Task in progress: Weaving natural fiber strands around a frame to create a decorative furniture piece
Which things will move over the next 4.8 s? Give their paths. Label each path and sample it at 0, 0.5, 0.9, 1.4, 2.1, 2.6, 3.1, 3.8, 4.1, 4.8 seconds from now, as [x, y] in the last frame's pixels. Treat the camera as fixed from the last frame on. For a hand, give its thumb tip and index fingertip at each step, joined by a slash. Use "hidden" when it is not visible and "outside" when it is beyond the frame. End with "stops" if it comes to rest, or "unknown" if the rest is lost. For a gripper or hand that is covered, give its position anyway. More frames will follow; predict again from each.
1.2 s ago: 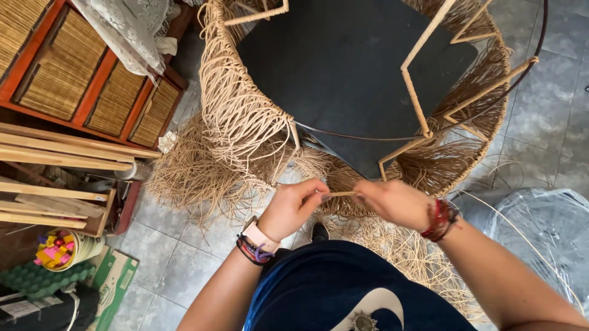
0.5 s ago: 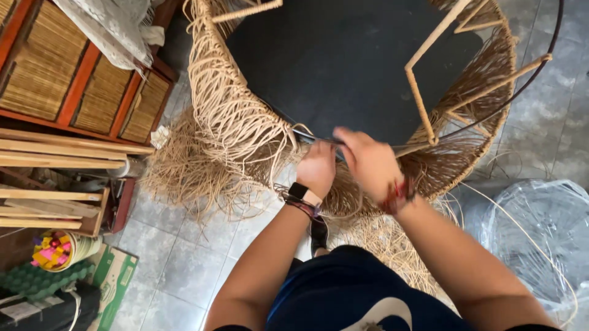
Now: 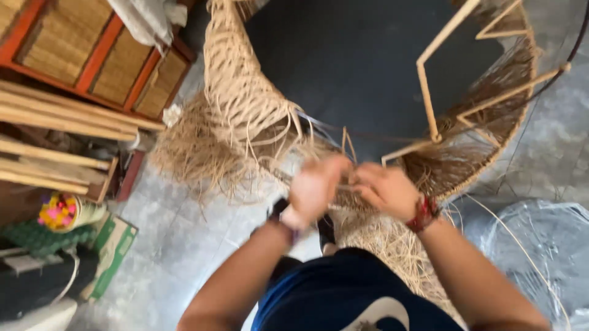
tan fiber strand: [351, 160] [356, 164] [346, 172] [343, 166] [334, 165] [333, 166] [331, 163] [329, 164] [327, 166] [338, 147]
left hand: [340, 172]/[347, 168] [357, 152]/[347, 146] [341, 205]/[351, 199] [353, 181]/[358, 184] [343, 207]/[348, 211] [338, 184]/[344, 193] [330, 219]/[319, 228] [334, 179]/[343, 187] [330, 187]/[328, 190] [327, 124]/[330, 126]
right hand: [353, 186]/[350, 181] [361, 174]/[356, 174] [351, 176]/[352, 173] [349, 169]/[346, 170] [336, 164]/[331, 167] [337, 165]/[331, 167] [337, 163]/[331, 165] [334, 165]/[328, 166] [333, 164]/[325, 164] [348, 163]/[341, 156]

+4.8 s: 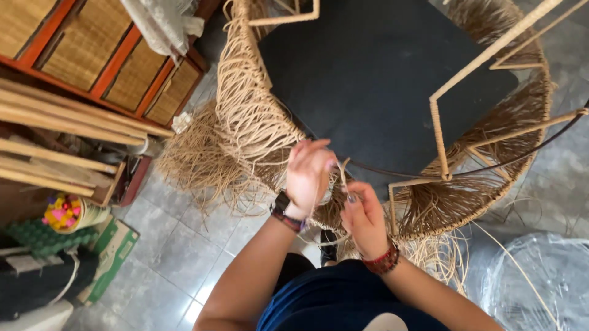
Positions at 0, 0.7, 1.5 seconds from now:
tan fiber strand: [343, 179] [348, 163] [337, 192]
left hand: [333, 156]/[336, 157] [342, 111]/[340, 117] [320, 211]/[329, 219]
right hand: [353, 195]/[346, 188] [353, 209]/[342, 211] [329, 229]/[328, 236]

